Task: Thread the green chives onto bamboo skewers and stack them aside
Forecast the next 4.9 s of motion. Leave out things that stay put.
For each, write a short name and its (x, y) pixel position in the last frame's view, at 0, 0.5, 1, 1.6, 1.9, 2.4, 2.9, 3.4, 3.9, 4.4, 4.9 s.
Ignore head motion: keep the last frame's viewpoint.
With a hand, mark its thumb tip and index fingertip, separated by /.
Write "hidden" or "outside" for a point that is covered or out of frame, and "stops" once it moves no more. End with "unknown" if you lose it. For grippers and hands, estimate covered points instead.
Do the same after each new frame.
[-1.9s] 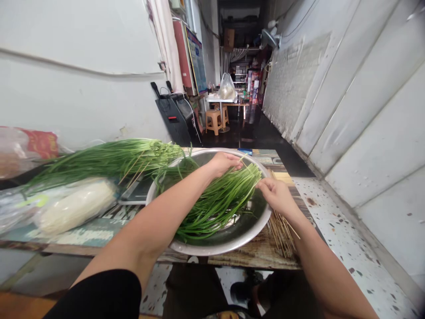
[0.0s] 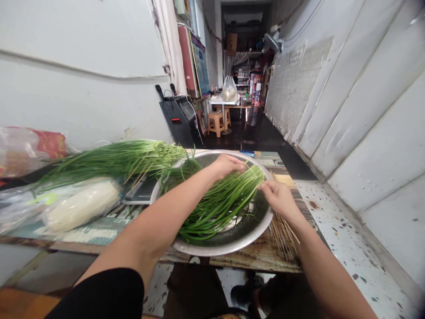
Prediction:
left hand: (247, 168)/(246, 166) (238, 179)/(241, 178) (241, 165)/(241, 163) (241, 165)/(241, 163) (246, 166)/(244, 164) (246, 164)/(244, 162) (245, 164)/(244, 163) (245, 165)/(244, 163) (238, 168)/(241, 165) (237, 176)/(239, 177) (236, 174)/(237, 173)

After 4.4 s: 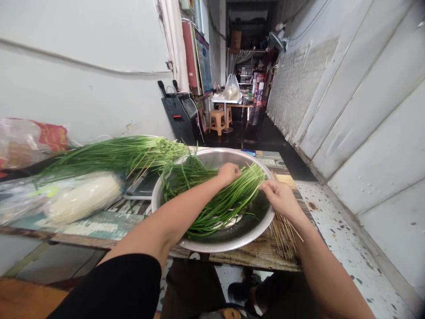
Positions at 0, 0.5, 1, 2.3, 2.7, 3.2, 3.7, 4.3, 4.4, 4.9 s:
left hand: (238, 175)/(240, 176) (237, 173)/(238, 171) (247, 165)/(246, 161) (246, 163)/(245, 162) (246, 163)/(245, 162) (247, 163)/(245, 163) (249, 168)/(249, 166) (223, 163)/(228, 161) (227, 164)/(231, 162) (221, 164)/(223, 162)

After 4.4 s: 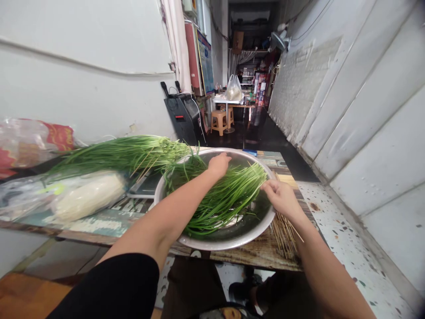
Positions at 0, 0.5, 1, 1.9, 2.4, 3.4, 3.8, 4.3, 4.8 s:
left hand: (228, 164)/(233, 162) (223, 164)/(224, 162) (238, 176)/(241, 175) (238, 166)/(239, 166) (246, 163)/(248, 164) (248, 165)/(248, 164) stops

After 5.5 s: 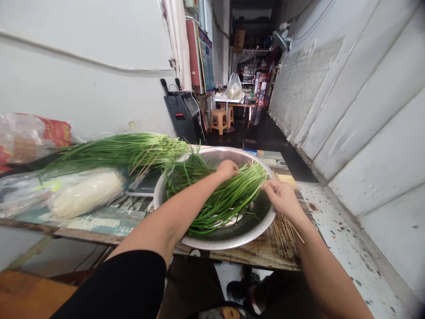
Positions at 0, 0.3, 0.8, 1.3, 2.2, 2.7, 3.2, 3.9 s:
left hand: (238, 173)/(239, 171) (243, 166)/(245, 164) (246, 161)/(248, 163) (247, 163)/(249, 164) (245, 165)/(249, 162) (246, 165)/(249, 162) (249, 170)/(252, 166) (241, 167)/(243, 164)

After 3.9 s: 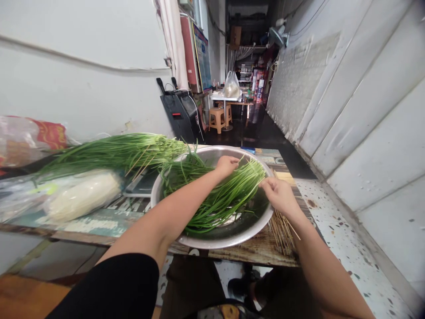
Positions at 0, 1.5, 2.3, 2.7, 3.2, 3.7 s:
bamboo skewer: (273, 197) (273, 196) (273, 197) (273, 196) (270, 191) (268, 182)
left hand: (239, 165)/(241, 162) (247, 162)/(247, 160) (247, 162)/(248, 160) (247, 167)/(249, 163) (253, 158)/(255, 165) (250, 160)/(251, 166)

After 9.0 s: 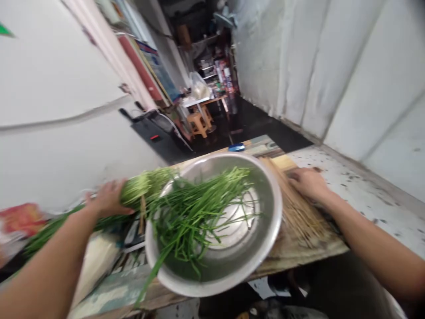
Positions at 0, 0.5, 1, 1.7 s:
bunch of green chives: (90, 213) (97, 217) stops
bamboo skewer: hidden hidden (300, 170) (273, 165)
left hand: (135, 206)/(130, 178) (200, 187)/(195, 168) (237, 277)/(236, 265) outside/(225, 299)
right hand: (291, 180)/(294, 181) (292, 181)/(295, 181) (301, 174)/(302, 174) (284, 177)/(276, 170)

